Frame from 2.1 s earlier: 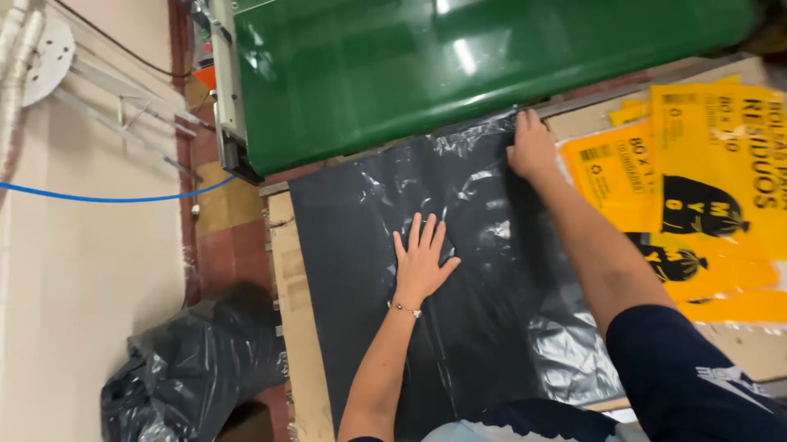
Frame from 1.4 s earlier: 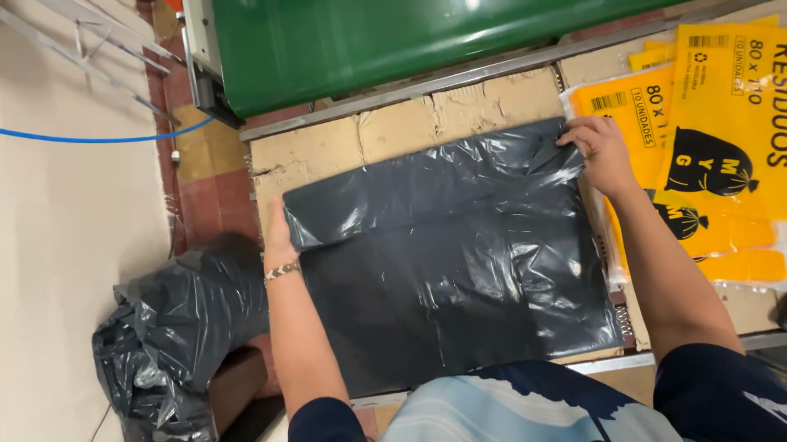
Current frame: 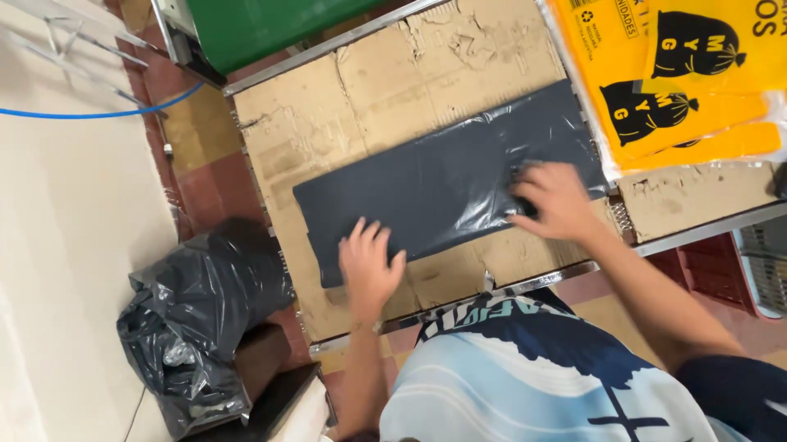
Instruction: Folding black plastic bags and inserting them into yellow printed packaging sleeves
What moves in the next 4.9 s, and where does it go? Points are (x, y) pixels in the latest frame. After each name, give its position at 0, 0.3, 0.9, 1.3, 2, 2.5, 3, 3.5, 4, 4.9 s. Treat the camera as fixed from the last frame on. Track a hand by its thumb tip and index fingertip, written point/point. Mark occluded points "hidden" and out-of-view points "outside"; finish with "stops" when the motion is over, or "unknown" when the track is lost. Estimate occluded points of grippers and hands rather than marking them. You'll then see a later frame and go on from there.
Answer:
black plastic bag: (449, 184) (449, 193) (458, 184) (465, 244) (504, 196) (618, 214) (634, 226) (607, 234) (595, 256) (573, 252)
yellow printed packaging sleeve: (713, 37) (713, 37) (713, 37) (713, 37) (713, 37) (713, 37) outside (575, 47) (464, 98) (464, 102)
left hand: (402, 248)/(389, 228) (391, 242)/(355, 213) (395, 261)/(374, 227) (453, 261)/(447, 257) (475, 158)/(459, 150) (711, 116)/(711, 112) (675, 91)/(679, 78) (538, 112)/(526, 122) (463, 177)/(459, 180) (487, 187)/(481, 183)
right hand: (507, 221)/(515, 197) (488, 196)/(493, 152) (481, 190)/(490, 149) (453, 302)/(447, 292) (596, 234)/(602, 213) (656, 235)/(651, 225) (674, 256)/(671, 246) (653, 263)/(648, 257) (643, 284)/(644, 276) (622, 276)/(623, 270)

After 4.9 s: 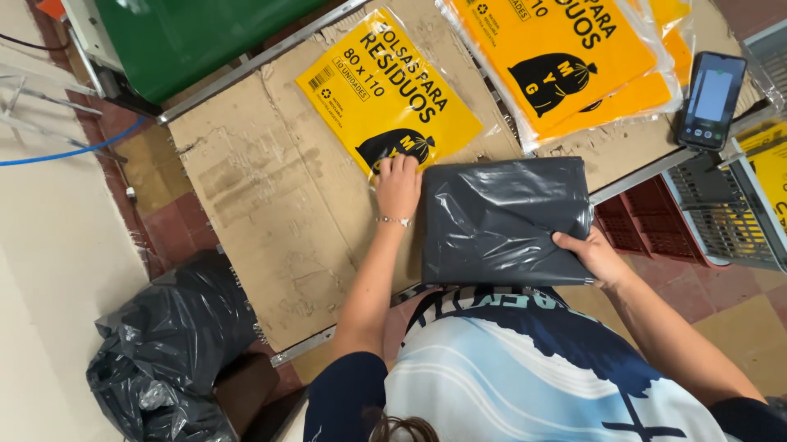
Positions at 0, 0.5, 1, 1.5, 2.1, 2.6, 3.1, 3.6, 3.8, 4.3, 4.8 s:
black plastic bag: (504, 222) (468, 202) (459, 193) hidden hidden hidden hidden hidden hidden hidden hidden
yellow printed packaging sleeve: (387, 98) (372, 109) (373, 105) (459, 181) (536, 231) outside (783, 87) stops
left hand: (421, 175)/(414, 171) (367, 202)/(357, 191) (368, 190)/(361, 178) (441, 274)/(450, 243) (656, 279)/(678, 264) (613, 171)/(619, 167) (554, 135)/(535, 124) (581, 110)/(546, 78) (577, 105)/(557, 67) (539, 90)/(520, 66) (441, 110)/(426, 102)
right hand: (550, 238)/(551, 232) (499, 257)/(496, 255) (460, 107)/(464, 109) (554, 221)/(560, 226) (703, 238)/(677, 229) outside (751, 131)/(740, 119) (746, 120)/(738, 113) (741, 117)/(737, 107) (766, 117)/(753, 112) (738, 103)/(739, 87)

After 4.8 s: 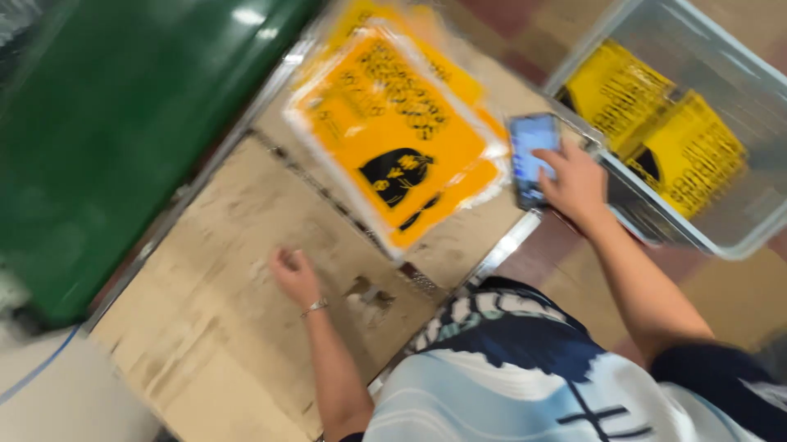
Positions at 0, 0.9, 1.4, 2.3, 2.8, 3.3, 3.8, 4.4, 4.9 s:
black plastic bag: hidden hidden hidden hidden hidden hidden outside (53, 254) outside
left hand: (295, 249)/(280, 246) (314, 250)/(301, 248) (315, 252)/(305, 250) (314, 253)/(300, 249) (297, 271)/(288, 266) (238, 312)/(237, 309) (165, 250)/(176, 251) (140, 334)/(152, 325) unknown
right hand: (540, 169)/(533, 155) (560, 208)/(559, 202) (556, 197)/(551, 180) (519, 178)/(565, 125) (512, 169)/(565, 122) (334, 337)/(322, 314) (320, 344)/(320, 340) (303, 276)/(297, 257) (333, 400)/(338, 389)

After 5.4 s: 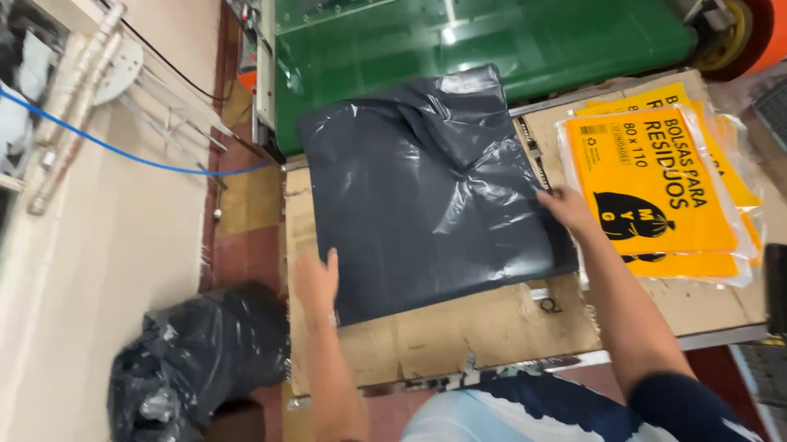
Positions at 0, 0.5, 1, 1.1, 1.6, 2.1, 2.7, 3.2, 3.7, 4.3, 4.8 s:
black plastic bag: (437, 196) (445, 236) (442, 236) (450, 240) (447, 249) (447, 253) (462, 264) (449, 226) (456, 256) stops
left hand: (333, 251)/(311, 253) (342, 350)/(334, 353) (459, 253)/(444, 220) (459, 252)/(444, 219) (399, 197)/(389, 184) (314, 200)/(326, 206) (366, 214)/(356, 195) (324, 197)/(323, 195) (358, 330)/(368, 323) (434, 289)/(411, 259) (393, 290)/(367, 260)
right hand: (538, 196)/(546, 196) (583, 307)/(595, 303) (480, 205)/(480, 193) (481, 172)/(482, 165) (489, 146)/(504, 131) (540, 184)/(531, 175) (500, 181)/(495, 161) (547, 142)/(547, 138) (567, 296)/(569, 282) (484, 279)/(492, 243) (503, 234)/(520, 204)

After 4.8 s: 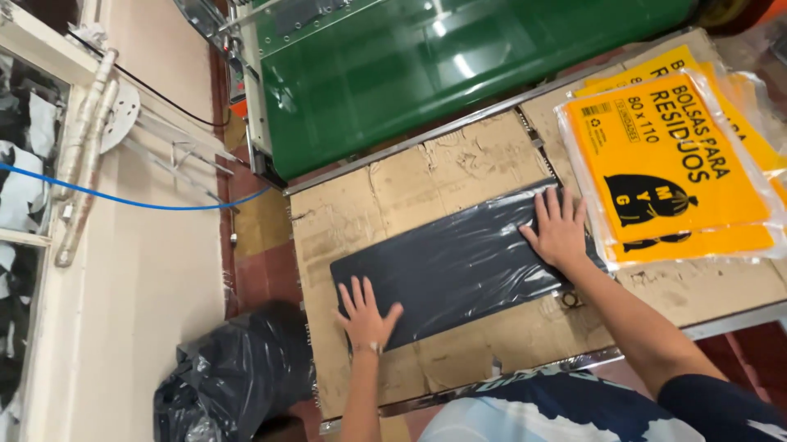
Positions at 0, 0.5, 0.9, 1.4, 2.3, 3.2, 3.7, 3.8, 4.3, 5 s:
black plastic bag: (461, 264) (471, 281) (503, 320) (525, 291) (559, 315) (574, 306) (579, 281) (596, 284) (651, 358) (606, 357)
yellow printed packaging sleeve: (658, 153) (658, 153) (658, 153) (658, 153) (645, 167) (654, 147) (577, 181) (557, 196) (514, 217) (456, 222)
pair of yellow printed sleeves: hidden hidden hidden hidden hidden hidden (495, 179) (476, 200) (437, 235) (552, 236)
left hand: (405, 307)/(374, 279) (439, 354)/(433, 352) (440, 272)/(456, 303) (460, 290)/(449, 300) (643, 247)/(645, 232) (650, 171)/(651, 175) (551, 183)/(549, 188) (506, 216)/(505, 220) (479, 257)/(482, 255) (429, 291)/(433, 280)
right hand: (510, 235)/(523, 201) (447, 353)/(438, 318) (521, 349)/(515, 351) (569, 338)/(574, 305) (587, 326)/(584, 326) (606, 318)/(596, 309) (607, 288)/(604, 281) (622, 298)/(621, 292) (710, 398)/(713, 375) (660, 391)/(658, 376)

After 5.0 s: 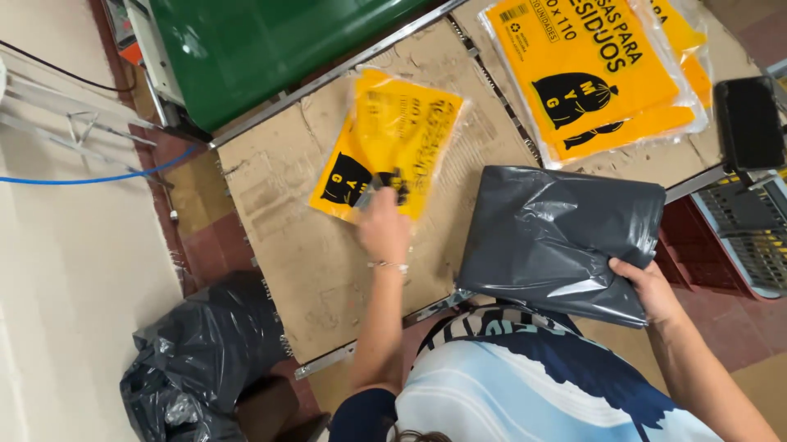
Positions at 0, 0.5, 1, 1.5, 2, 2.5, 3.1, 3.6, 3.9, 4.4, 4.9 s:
black plastic bag: (562, 243) (604, 279) (561, 274) (569, 225) (473, 238) (467, 233) (468, 240) hidden hidden hidden hidden
yellow printed packaging sleeve: (406, 135) (431, 118) (491, 95) (464, 121) (416, 128) (408, 131) (439, 155) (458, 170) (469, 186) (740, 217) outside
pair of yellow printed sleeves: (350, 166) (350, 166) (350, 166) (350, 166) (350, 166) (350, 166) (350, 166) (350, 166) (350, 166) (465, 159) (472, 143)
left hand: (387, 207)/(390, 194) (507, 90)/(506, 109) (496, 109)/(503, 116) (468, 170)/(468, 163) (398, 216)/(394, 212) (395, 223)/(392, 224) (405, 244)/(404, 248) (453, 261)/(447, 271) (508, 269)/(491, 276) (478, 224)/(456, 194) (496, 191)/(480, 161)
right hand: (610, 262)/(607, 250) (664, 299)/(660, 285) (613, 301)/(608, 288) (595, 251)/(599, 246) (528, 272)/(533, 293) (488, 161)/(497, 163) (518, 189)/(522, 191) (511, 219)/(503, 257) (499, 199)/(492, 219) (774, 220)/(740, 200) outside

